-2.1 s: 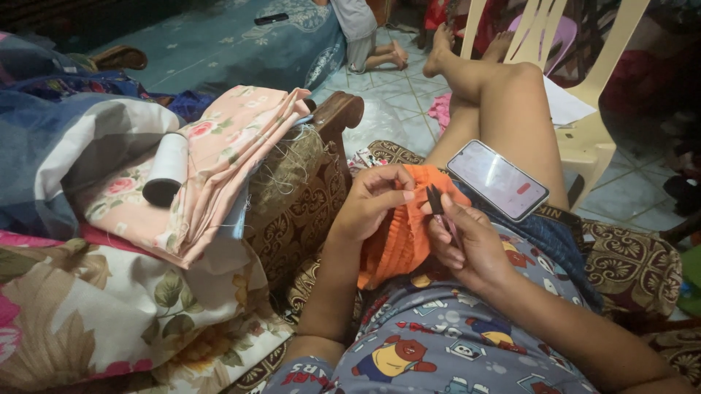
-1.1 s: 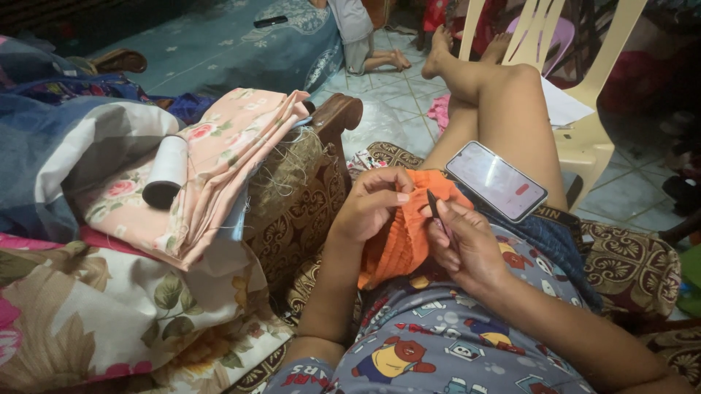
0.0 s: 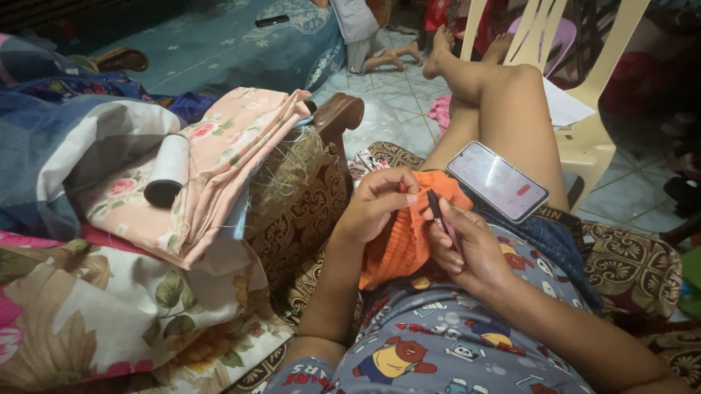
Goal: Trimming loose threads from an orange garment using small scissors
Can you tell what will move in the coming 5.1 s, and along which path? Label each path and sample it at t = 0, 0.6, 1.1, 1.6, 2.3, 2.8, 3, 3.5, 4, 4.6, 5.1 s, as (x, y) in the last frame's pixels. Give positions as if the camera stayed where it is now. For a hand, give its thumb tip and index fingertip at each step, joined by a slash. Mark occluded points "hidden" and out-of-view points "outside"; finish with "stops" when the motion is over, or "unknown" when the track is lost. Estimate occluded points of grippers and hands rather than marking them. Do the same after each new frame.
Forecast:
orange garment: (403, 232) (403, 228) (410, 224) (409, 210) (417, 219) (418, 221) (417, 223) (410, 223) (402, 228) stops
small thread scissors: (440, 218) (439, 214) (467, 195) (467, 201) (469, 193) (472, 194) (466, 197) (489, 191) (445, 209) (434, 217) (432, 218)
left hand: (419, 199)/(419, 198) (414, 194)/(413, 195) (428, 221)/(427, 220) (413, 176)/(390, 130) (419, 192)/(439, 197) (437, 208)/(419, 198) (431, 200)/(419, 198) (414, 196)/(409, 193) (421, 195)/(412, 194) (416, 202)/(412, 194) (414, 200)/(408, 193)
right hand: (444, 198)/(423, 213) (446, 198)/(430, 218) (432, 213)/(443, 198) (422, 203)/(434, 190) (434, 202)/(444, 198) (431, 202)/(444, 199) (428, 202)/(439, 198) (436, 194)/(452, 183) (420, 234)/(413, 216) (442, 180)/(441, 241) (440, 200)/(410, 231)

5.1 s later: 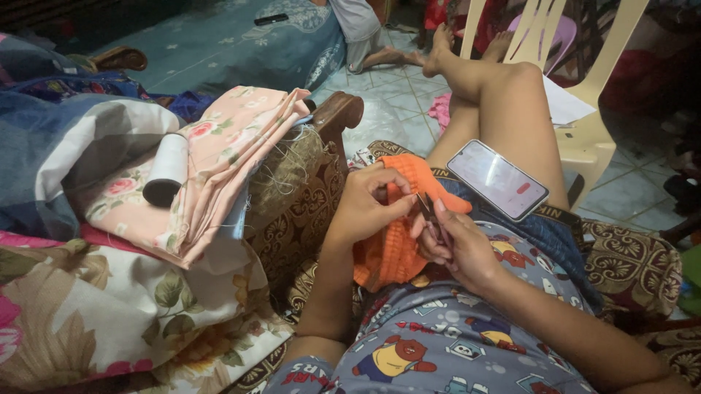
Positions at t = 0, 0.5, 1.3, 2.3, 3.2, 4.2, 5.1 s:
small thread scissors: (433, 218) (450, 205) (444, 212) stops
left hand: (414, 200)/(408, 193) (413, 208)/(412, 199) (419, 215)/(417, 206) (416, 216)/(417, 212) (416, 216)/(415, 210) (417, 210)/(417, 207) (425, 219)/(424, 215)
right hand: (440, 200)/(410, 231) (443, 228)/(440, 196) (443, 217)/(462, 219) (442, 221)/(460, 218) (445, 223)/(462, 215) (443, 219)/(460, 213) (444, 217)/(460, 211)

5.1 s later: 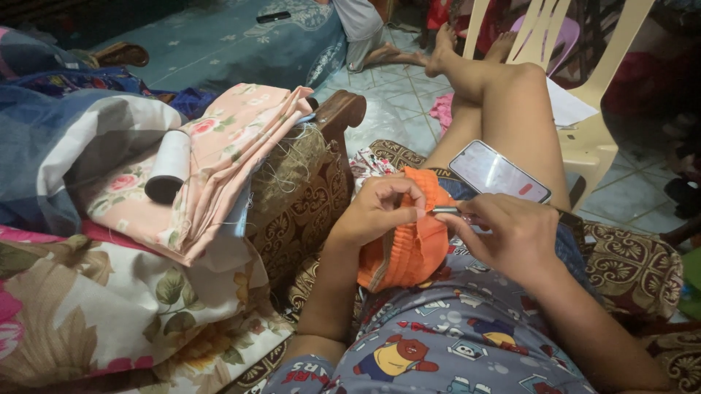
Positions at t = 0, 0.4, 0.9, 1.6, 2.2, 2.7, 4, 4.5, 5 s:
orange garment: (407, 234) (408, 232) (409, 231) (409, 233) (410, 239) (415, 220) (407, 211) (409, 215) (406, 226)
left hand: (427, 218)/(426, 214) (424, 210)/(423, 208) (424, 212)/(422, 208) (426, 218)/(422, 216) (435, 232)/(430, 219) (436, 231)/(397, 127) (443, 227)/(423, 166) (434, 220)/(413, 177) (414, 222)/(414, 189)
right hand: (446, 217)/(462, 211) (444, 217)/(464, 208) (448, 217)/(465, 202) (445, 209)/(464, 208) (441, 213)/(445, 198) (433, 210)/(444, 187) (432, 212)/(444, 186) (439, 217)/(432, 203) (429, 220)/(422, 218)

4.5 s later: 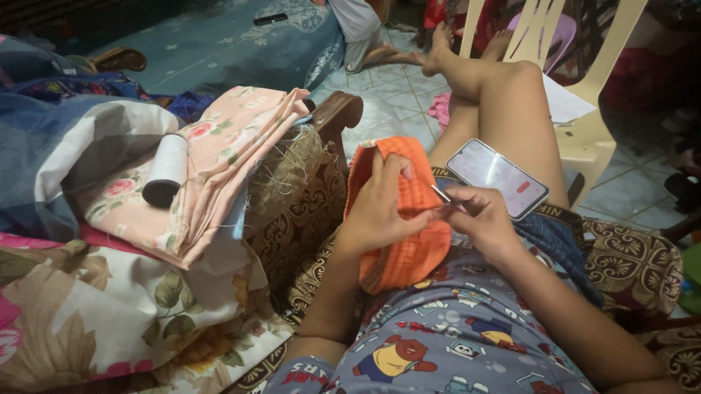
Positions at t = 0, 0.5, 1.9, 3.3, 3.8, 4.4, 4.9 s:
orange garment: (407, 214) (404, 225) (405, 228) (403, 238) stops
small thread scissors: (449, 200) (438, 217) (453, 204) (444, 220) stops
left hand: (432, 219)/(411, 177) (413, 221)/(412, 188) (416, 197)/(414, 204) (417, 219)/(413, 224) stops
right hand: (438, 216)/(430, 202) (427, 219)/(420, 217) (443, 209)/(449, 204) (435, 226)/(450, 214) stops

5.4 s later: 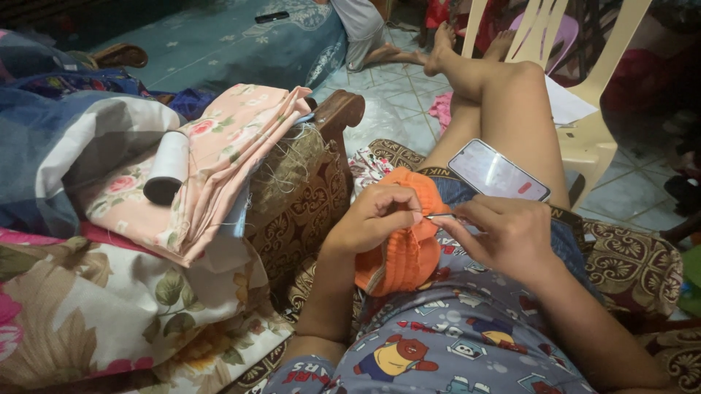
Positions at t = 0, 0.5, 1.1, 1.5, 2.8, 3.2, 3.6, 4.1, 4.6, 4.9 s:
orange garment: (403, 236) (402, 235) (402, 234) (404, 235) (406, 234) (406, 234) (404, 232) (387, 191) (402, 222) (406, 211)
small thread scissors: (445, 217) (448, 211) (449, 213) (446, 211) (451, 211) (449, 209) (466, 205) (468, 212) (463, 203) (465, 204)
left hand: (420, 220)/(418, 227) (417, 209)/(411, 217) (420, 212)/(416, 221) (420, 211)/(415, 221) (422, 204)/(418, 217) (422, 208)/(420, 219) (412, 210)/(416, 218) (392, 221)/(347, 108) (411, 192)/(414, 186) (427, 192)/(413, 154)
right hand: (438, 220)/(455, 219) (444, 216)/(460, 210) (442, 218)/(459, 212) (441, 213)/(458, 214) (444, 217)/(462, 211) (442, 213)/(463, 213) (431, 220)/(443, 204) (430, 207)/(440, 209) (437, 206)/(449, 210) (440, 210)/(449, 199)

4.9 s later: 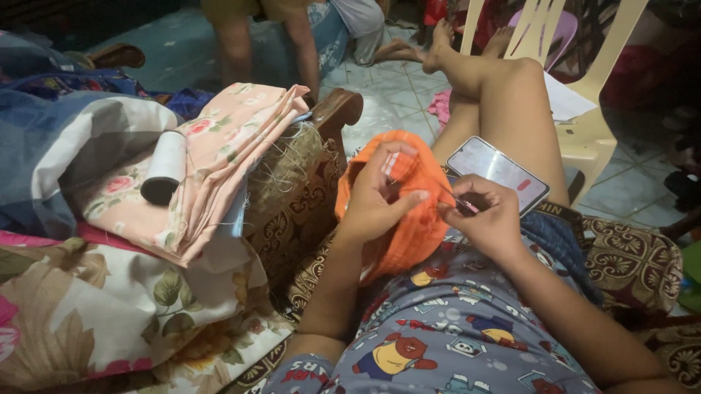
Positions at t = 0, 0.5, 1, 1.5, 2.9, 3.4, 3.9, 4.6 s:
orange garment: (405, 210) (402, 208) (397, 210) (397, 214) (391, 219) (392, 223) stops
small thread scissors: (464, 202) (468, 195) (464, 187) (464, 186) (452, 205) (450, 213) (455, 208) (456, 209)
left hand: (426, 191)/(413, 154) (427, 174)/(436, 192) (445, 215)/(422, 195) (430, 203)/(425, 201) (425, 207)/(422, 215) (426, 211)/(422, 222) (420, 201)/(414, 217) (423, 205)/(416, 221)
right hand: (440, 209)/(448, 198) (440, 199)/(442, 186) (442, 197)/(450, 200) (444, 196)/(452, 200) (444, 211)/(465, 204) (441, 215)/(461, 213) (447, 213)/(474, 210) (448, 213)/(477, 214)

